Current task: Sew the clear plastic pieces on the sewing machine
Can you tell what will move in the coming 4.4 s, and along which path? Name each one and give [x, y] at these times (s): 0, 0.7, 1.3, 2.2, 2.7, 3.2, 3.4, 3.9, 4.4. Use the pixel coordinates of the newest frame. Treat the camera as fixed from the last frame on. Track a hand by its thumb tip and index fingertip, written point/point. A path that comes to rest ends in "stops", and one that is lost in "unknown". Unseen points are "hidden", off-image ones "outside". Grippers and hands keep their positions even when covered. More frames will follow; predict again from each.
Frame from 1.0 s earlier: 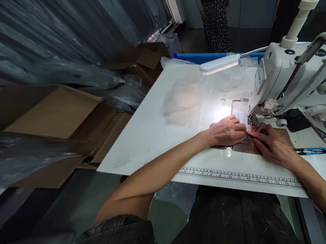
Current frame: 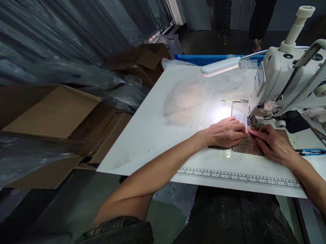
clear plastic piece: [241, 131] [241, 132] [242, 131] [240, 129] [241, 127] [240, 125] [240, 124] [238, 120] [238, 118]
left hand: [243, 137]/[245, 138] [243, 137]/[240, 138] [243, 138]/[241, 137] [243, 141]/[241, 140] [242, 139]/[242, 137] [243, 138]/[241, 133] [243, 137]/[241, 130] [243, 137]/[240, 127] [243, 135]/[242, 124]
right hand: [256, 138]/[247, 130] [255, 137]/[247, 128] [255, 138]/[246, 130] [255, 139]/[246, 131] [252, 135]/[247, 129] [252, 135]/[248, 129] [252, 134]/[248, 128] [257, 127]/[252, 129] [265, 123]/[265, 126]

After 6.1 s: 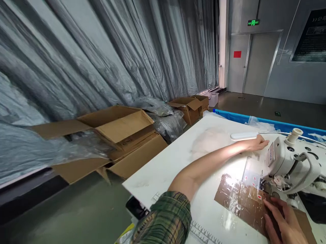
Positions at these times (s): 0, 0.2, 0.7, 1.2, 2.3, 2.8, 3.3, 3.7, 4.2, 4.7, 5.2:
clear plastic piece: hidden hidden hidden [208, 149] [252, 207] [260, 227] [246, 193] [252, 197] [252, 201] [222, 223] [217, 154]
left hand: [265, 142]/[260, 145] [259, 152]/[257, 152] [251, 175]/[253, 168] [209, 150]/[209, 151] [249, 193]/[247, 191] [268, 237]/[256, 219] [247, 169]/[248, 171] [252, 197]/[255, 195] [257, 221]/[250, 213] [213, 155]/[214, 147] [195, 129]/[198, 133]
right hand: [267, 215]/[260, 200] [267, 214]/[262, 201] [268, 220]/[263, 206] [267, 220]/[263, 205] [279, 210]/[270, 198] outside/[246, 232] [260, 203]/[262, 205] [263, 199]/[263, 202] [259, 207]/[260, 196] [227, 235]/[220, 227] [234, 165]/[235, 163]

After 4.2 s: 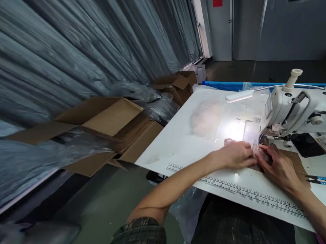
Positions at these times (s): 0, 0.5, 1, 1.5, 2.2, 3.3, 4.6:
clear plastic piece: [251, 152] [229, 171] [214, 120] [214, 135] [248, 157] [253, 155] [245, 149]
left hand: [256, 164]/[250, 161] [211, 123]/[211, 117] [185, 99]/[191, 104] [203, 130]/[204, 133] [239, 147]/[238, 148] [246, 146]/[250, 146] [253, 138]/[250, 138]
right hand: [257, 154]/[257, 148] [234, 177]/[227, 173] [232, 126]/[233, 125] [223, 135]/[221, 130] [283, 162]/[277, 160] [268, 146]/[269, 148] [257, 155]/[258, 156]

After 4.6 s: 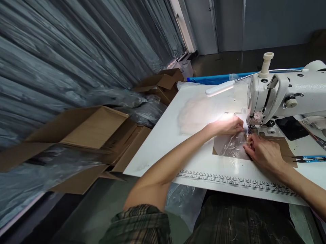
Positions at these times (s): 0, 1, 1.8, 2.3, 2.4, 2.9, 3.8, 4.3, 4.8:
clear plastic piece: [235, 141] [242, 142] stops
left hand: [242, 129]/[240, 130] [242, 148]/[242, 149] [243, 150]/[245, 150] [241, 146]/[241, 148] [241, 147]/[242, 149] [241, 146]/[242, 148] [244, 149]/[244, 148] [244, 149]/[241, 149] [245, 157]/[241, 143]
right hand: [247, 145]/[249, 146] [256, 141]/[248, 138] [260, 145]/[250, 144] [255, 145]/[247, 140] [254, 145]/[247, 140] [255, 144]/[247, 139] [255, 145]/[248, 140] [260, 146]/[248, 142] [256, 151]/[247, 148]

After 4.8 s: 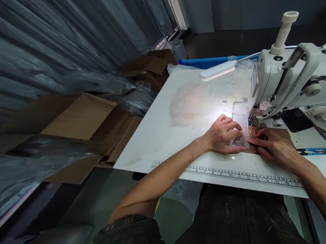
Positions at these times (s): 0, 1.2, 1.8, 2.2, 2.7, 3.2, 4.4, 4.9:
clear plastic piece: [239, 136] [241, 132] [241, 127] [241, 127] [240, 126] [242, 131] [241, 132] [241, 129]
left hand: [245, 152]/[242, 136] [248, 138]/[243, 127] [244, 131]/[247, 121] [245, 131]/[246, 121] [244, 132]/[245, 124] [243, 142]/[243, 140] [242, 137]/[239, 140] [241, 141]/[240, 140]
right hand: [257, 144]/[247, 141] [256, 143]/[246, 138] [255, 138]/[246, 133] [256, 137]/[247, 133] [256, 137]/[247, 133] [257, 135]/[247, 131] [255, 136]/[247, 132] [253, 137]/[247, 132]

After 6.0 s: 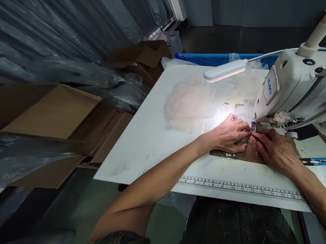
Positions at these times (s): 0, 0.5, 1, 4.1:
left hand: [247, 143]/[247, 137] [247, 143]/[248, 131] [248, 140]/[250, 128] [202, 123]/[201, 131]
right hand: [257, 141]/[252, 134] [268, 131]/[263, 138] [274, 147]/[274, 134] unknown

